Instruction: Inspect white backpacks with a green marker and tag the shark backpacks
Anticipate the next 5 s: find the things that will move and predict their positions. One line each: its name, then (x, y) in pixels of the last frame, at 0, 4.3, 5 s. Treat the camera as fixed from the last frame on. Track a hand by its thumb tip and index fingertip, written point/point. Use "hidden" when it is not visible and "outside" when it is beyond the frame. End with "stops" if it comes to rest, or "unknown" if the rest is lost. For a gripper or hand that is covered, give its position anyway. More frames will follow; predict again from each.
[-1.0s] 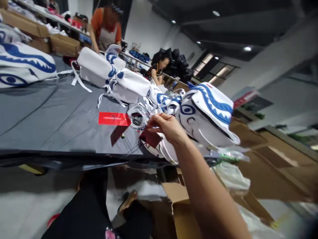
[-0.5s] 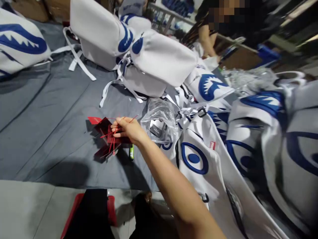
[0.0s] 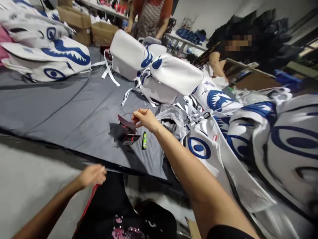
bunch of red hang tags: (128, 129) (131, 121) (131, 121)
red hang tag with barcode: hidden (163, 191) (174, 187)
left hand: (106, 152)/(107, 156) (179, 192)/(182, 181) (177, 175)/(175, 176)
right hand: (131, 113)/(134, 118) (194, 189)/(188, 184) (190, 182)/(184, 183)

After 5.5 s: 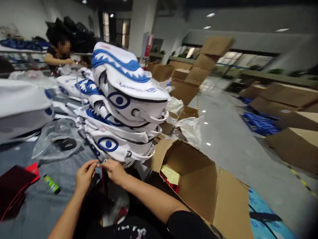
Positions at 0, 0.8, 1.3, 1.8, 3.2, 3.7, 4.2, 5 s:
red hang tag with barcode: (104, 181) (103, 182) (107, 181) (107, 184) hidden hidden (110, 176) (108, 181)
left hand: (100, 161)/(101, 161) (100, 169)/(103, 170) (102, 168)/(100, 163) (101, 171)/(101, 172) (98, 174)/(97, 170) (104, 175)/(98, 173) (99, 164)/(101, 166) (101, 173)/(105, 174)
right hand: (109, 166)/(102, 167) (106, 167)/(102, 172) (105, 169)/(104, 171) (103, 172)/(101, 176) (102, 172)/(98, 171) (103, 168)/(101, 169) (107, 165)/(104, 169) (106, 169)/(105, 175)

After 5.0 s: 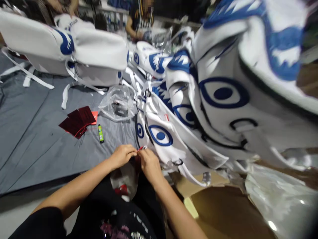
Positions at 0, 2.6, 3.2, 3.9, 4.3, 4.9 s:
red hang tag with barcode: (138, 163) hidden hidden (134, 162) (129, 165) hidden
left hand: (135, 152)/(138, 155) (141, 148)/(141, 146) (140, 152)/(142, 149) unknown

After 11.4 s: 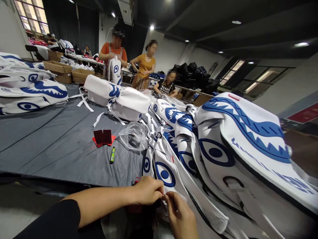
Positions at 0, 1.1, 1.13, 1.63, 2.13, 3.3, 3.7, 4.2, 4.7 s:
red hang tag with barcode: hidden hidden hidden hidden (155, 197) (154, 209) stops
left hand: (162, 196)/(165, 197) (161, 195)/(164, 196) (161, 194)/(163, 195) (161, 195)/(162, 195) (126, 162)/(125, 161) unknown
right hand: (168, 196)/(166, 198) (166, 194)/(166, 196) (166, 194)/(166, 196) (164, 193)/(166, 194) (162, 193)/(163, 191) (164, 205)/(160, 199) (215, 211)/(213, 205) (214, 204)/(209, 190) (202, 194)/(205, 191)

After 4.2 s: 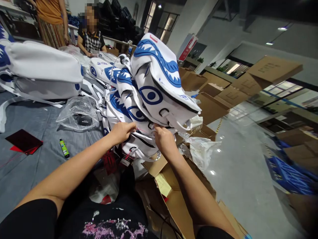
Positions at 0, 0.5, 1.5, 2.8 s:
left hand: (133, 128)/(135, 129) (133, 126)/(136, 125) (143, 126)/(146, 126) (147, 126)/(149, 127)
right hand: (155, 131)/(152, 125) (148, 130)/(150, 127) (156, 131)/(153, 129) (154, 128)/(147, 124)

